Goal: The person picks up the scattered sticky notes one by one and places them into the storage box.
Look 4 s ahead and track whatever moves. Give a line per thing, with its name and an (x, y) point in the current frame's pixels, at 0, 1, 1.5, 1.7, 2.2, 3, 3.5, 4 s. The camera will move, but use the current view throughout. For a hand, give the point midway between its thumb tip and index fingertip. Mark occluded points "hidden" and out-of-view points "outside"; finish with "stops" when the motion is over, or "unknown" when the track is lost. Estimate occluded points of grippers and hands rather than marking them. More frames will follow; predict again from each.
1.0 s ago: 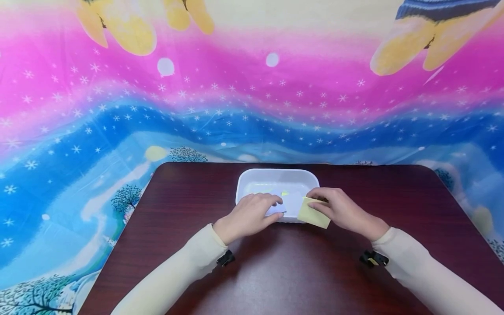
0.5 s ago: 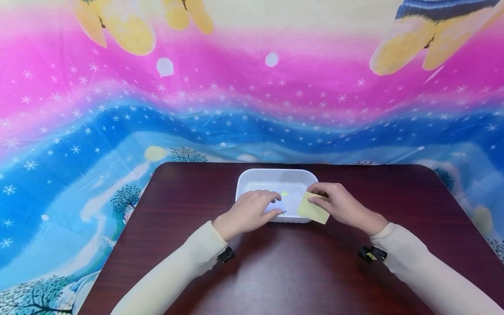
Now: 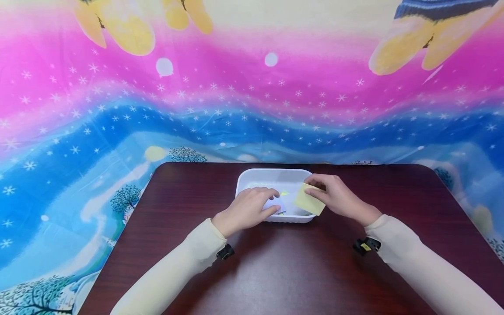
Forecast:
yellow sticky note pad: (310, 200) (299, 199) (298, 201) stops
left hand: (282, 203) (277, 199) (274, 198) stops
right hand: (307, 190) (296, 189) (294, 192) (294, 191) (293, 190) (289, 189) stops

